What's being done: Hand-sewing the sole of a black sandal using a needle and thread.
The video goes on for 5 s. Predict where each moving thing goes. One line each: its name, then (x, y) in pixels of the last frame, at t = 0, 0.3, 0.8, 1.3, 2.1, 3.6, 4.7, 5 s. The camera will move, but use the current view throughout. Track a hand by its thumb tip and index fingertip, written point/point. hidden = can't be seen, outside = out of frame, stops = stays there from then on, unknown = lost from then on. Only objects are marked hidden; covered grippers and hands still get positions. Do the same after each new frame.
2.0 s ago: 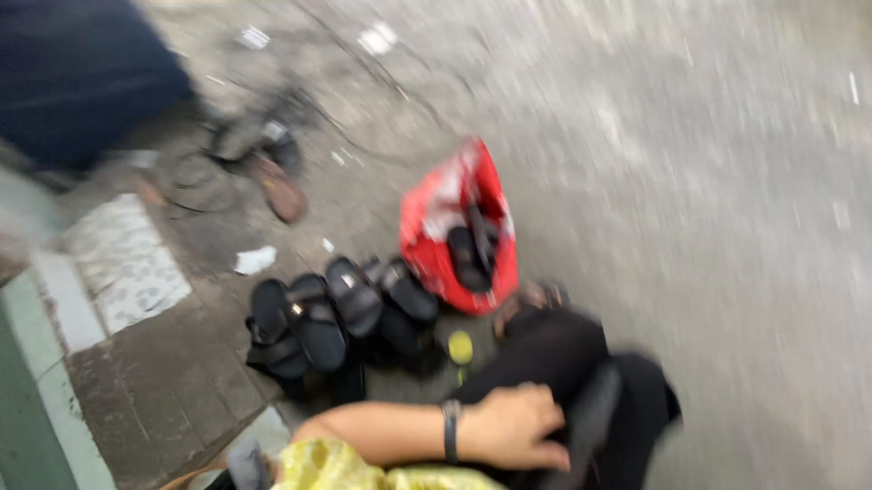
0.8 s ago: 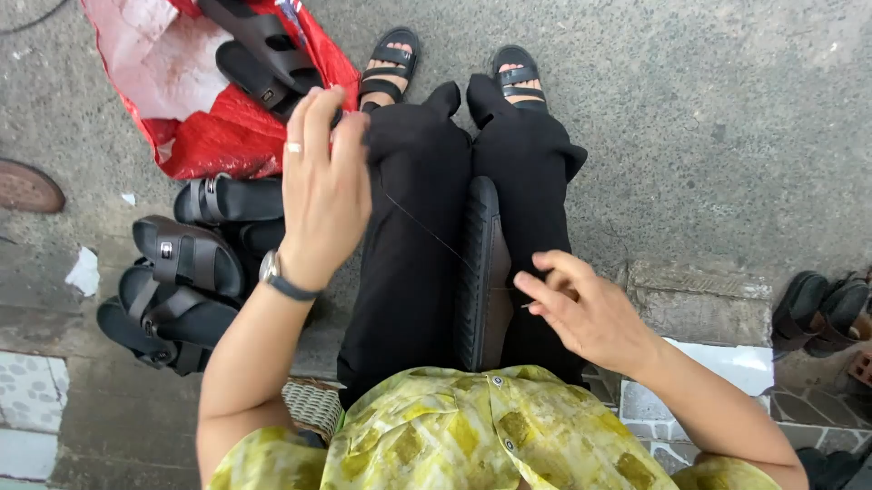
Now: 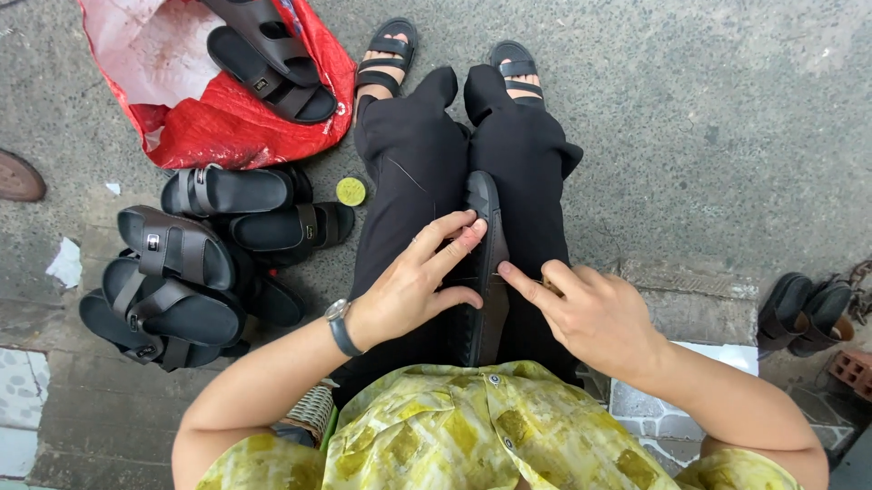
black sandal with ridged sole: (484, 269) (486, 265) (473, 267) (487, 254) (475, 262) (475, 262) (480, 260) (472, 241)
wooden-handled sewing awl needle: (534, 282) (503, 275) (498, 276) (528, 289) (546, 308) (507, 268) (521, 267) (563, 270)
thin black thread: (406, 174) (406, 174) (452, 269) (404, 259) hidden (459, 256) hidden hidden
left hand: (485, 301)/(484, 222) (487, 303)/(485, 224) (459, 282)/(463, 266) (494, 292)/(495, 296) (458, 210)/(485, 247) (461, 282)/(472, 283) (474, 277)/(473, 257) (488, 276)/(492, 253)
right hand: (549, 293)/(502, 266) (507, 287)/(498, 267) (498, 290)/(496, 269) (550, 302)/(530, 287) (516, 300)/(510, 300) (510, 279)/(510, 256) (526, 279)/(500, 256) (571, 299)/(534, 271)

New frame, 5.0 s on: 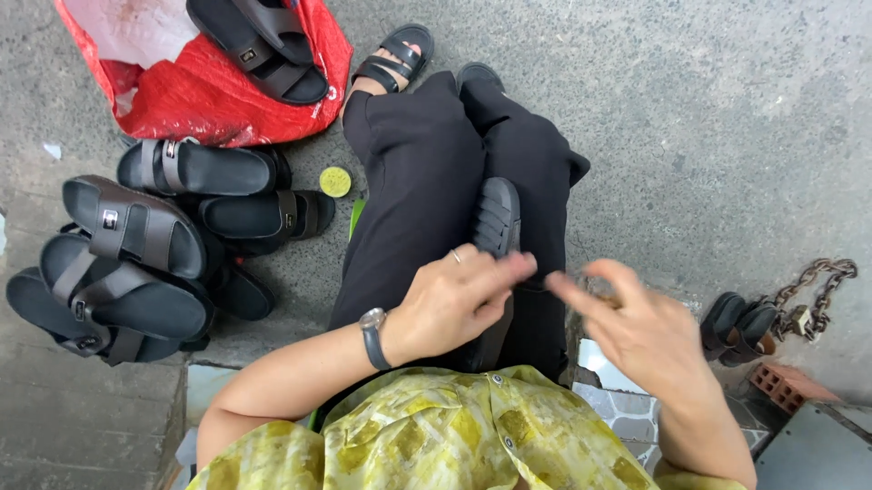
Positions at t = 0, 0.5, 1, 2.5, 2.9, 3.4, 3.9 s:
black sandal with ridged sole: (499, 252) (503, 273) (509, 276) (498, 244) (505, 240) (508, 246) (502, 249)
wooden-handled sewing awl needle: (579, 286) (575, 300) (571, 315) (522, 274) (535, 279) (554, 287) (580, 301)
thin black thread: hidden (546, 288) (521, 299) hidden hidden (533, 284) hidden
left hand: (510, 288)/(519, 265) (504, 306)/(494, 313) (498, 263)/(512, 282) (494, 295)/(501, 294) (510, 258)/(514, 241) (521, 272)/(501, 295) (516, 252)/(523, 267)
right hand: (584, 314)/(550, 285) (603, 311)/(596, 300) (543, 308)/(535, 307) (522, 277)/(522, 261) (583, 278)/(551, 256) (593, 279)/(572, 277) (551, 287)/(539, 284)

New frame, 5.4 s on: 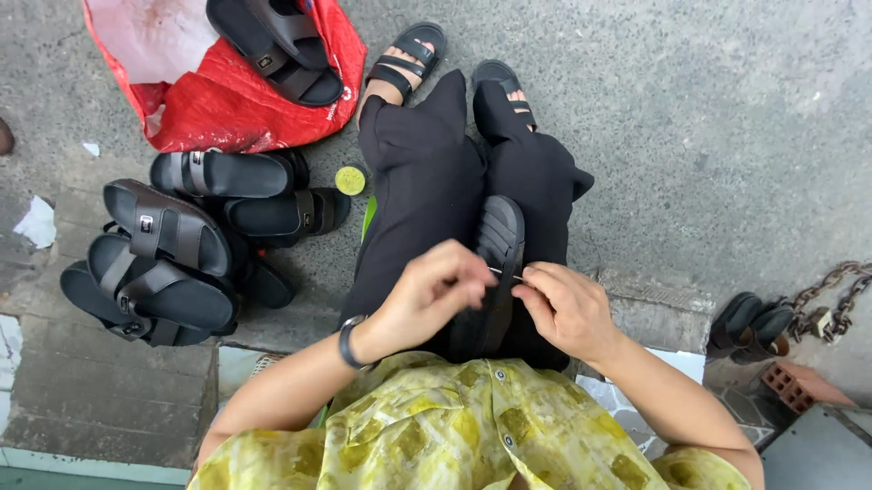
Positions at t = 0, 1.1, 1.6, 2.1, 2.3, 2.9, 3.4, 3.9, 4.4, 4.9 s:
black sandal with ridged sole: (495, 276) (502, 277) (499, 276) (499, 278) (505, 276) (497, 279) (511, 281) (509, 282) (515, 279) (501, 284)
wooden-handled sewing awl needle: (518, 278) (539, 321) (534, 277) (558, 272) (547, 271) (515, 269) (562, 306) (605, 298) (542, 280) (559, 298)
thin black thread: (490, 272) (515, 302) (468, 211) (423, 197) (440, 215) (491, 265) (543, 296) (545, 282) hidden hidden
left hand: (485, 293)/(490, 287) (505, 304)/(475, 285) (455, 134)/(462, 164) (500, 287)/(501, 240) (511, 285)/(507, 240) (485, 275)/(485, 260) (514, 288)/(519, 258) (484, 281)/(496, 271) (528, 286)/(516, 296) (499, 286)/(469, 267)
right hand: (519, 288)/(521, 268) (541, 307)/(527, 295) (543, 279)/(527, 264) (558, 278)/(521, 259) (538, 276)/(516, 257) (538, 284)/(523, 261) (572, 315)/(557, 302) (587, 300)/(580, 295) (562, 283)/(551, 272) (558, 302)/(556, 264)

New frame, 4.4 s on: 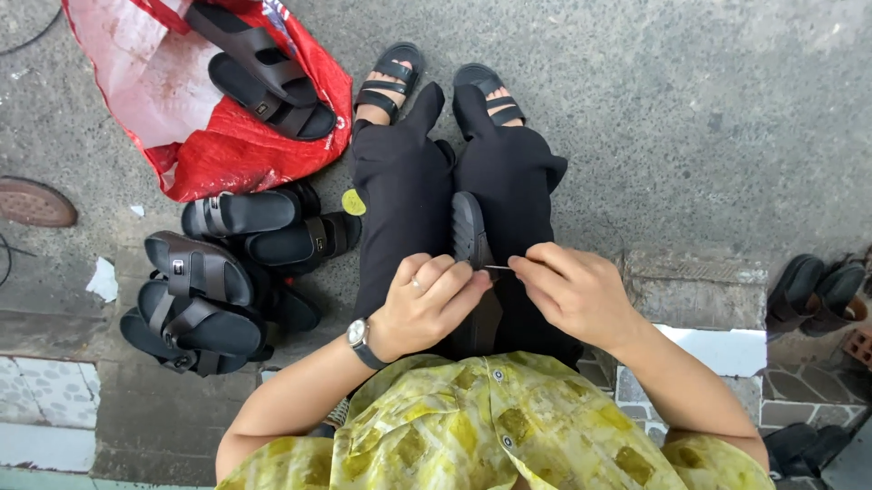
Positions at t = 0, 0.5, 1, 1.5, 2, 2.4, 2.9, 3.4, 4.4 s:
wooden-handled sewing awl needle: (507, 268) (521, 283) (523, 272) (525, 262) (490, 263) (487, 257) (532, 267) (501, 270) (513, 281)
thin black thread: hidden hidden hidden (380, 206) (380, 206) hidden hidden hidden (435, 206)
left hand: (487, 275)/(478, 286) (469, 279)/(441, 265) (440, 186)/(453, 230) (458, 276)/(453, 225) (472, 279)/(462, 233) (457, 283)/(440, 282) (468, 272)/(468, 252) (472, 284)/(473, 288) (410, 127)/(425, 180)
right hand: (527, 268)/(516, 259) (523, 287)/(510, 249) (513, 277)/(495, 274) (524, 270)/(488, 252) (524, 275)/(487, 253) (504, 272)/(495, 254) (536, 271)/(495, 252) (527, 279)/(511, 271) (502, 260)/(488, 259)

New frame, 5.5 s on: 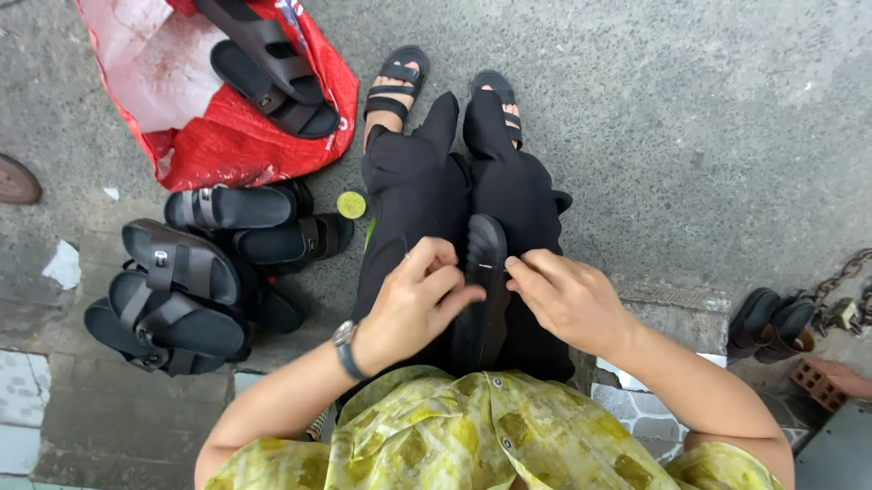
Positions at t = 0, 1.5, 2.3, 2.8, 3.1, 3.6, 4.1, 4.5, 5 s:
wooden-handled sewing awl needle: (504, 268) (516, 295) (543, 301) (562, 292) (560, 286) (558, 287) (538, 281) (546, 266) (540, 258)
thin black thread: (406, 245) hidden (524, 281) (525, 274) (516, 264) (517, 265) (481, 258) (456, 252) hidden
left hand: (483, 293)/(463, 286) (506, 296)/(491, 311) (475, 247)/(478, 252) (470, 236)/(491, 255) (460, 170)/(479, 195) (475, 278)/(479, 206) (464, 199)/(454, 245) (403, 221)/(394, 211) (484, 283)/(482, 243)
right hand: (518, 277)/(508, 264) (547, 299)/(532, 292) (537, 291)/(527, 291) (540, 284)/(527, 285) (533, 276)/(520, 277) (531, 277)/(522, 276) (511, 266)/(500, 268) (548, 267)/(515, 256) (547, 260)/(508, 253)

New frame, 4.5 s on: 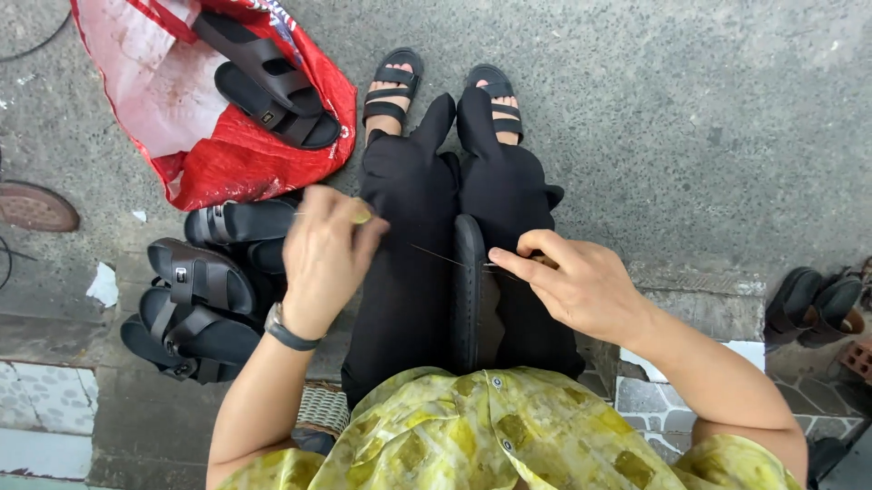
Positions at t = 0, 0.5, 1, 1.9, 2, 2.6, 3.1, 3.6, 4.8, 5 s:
wooden-handled sewing awl needle: (529, 261) (524, 254) (486, 259) (504, 263) (501, 260) (477, 265) (508, 255) (493, 258) (473, 263) (478, 264)
left hand: (385, 226)/(376, 217) (469, 282)/(463, 242) (471, 278)/(462, 245) (472, 283)/(462, 246) (471, 283)/(461, 246) (472, 283)/(454, 235) (468, 282)/(455, 234) (472, 282)/(462, 235) (470, 281)/(460, 241) (452, 287)/(440, 282)
right hand: (531, 263)/(497, 253) (531, 255)/(490, 250) (520, 263)/(487, 249) (553, 270)/(507, 251) (552, 270)/(505, 250) (508, 267)/(483, 253) (562, 247)/(510, 245) (535, 260)/(492, 250) (498, 268)/(489, 260) (513, 262)/(495, 255)

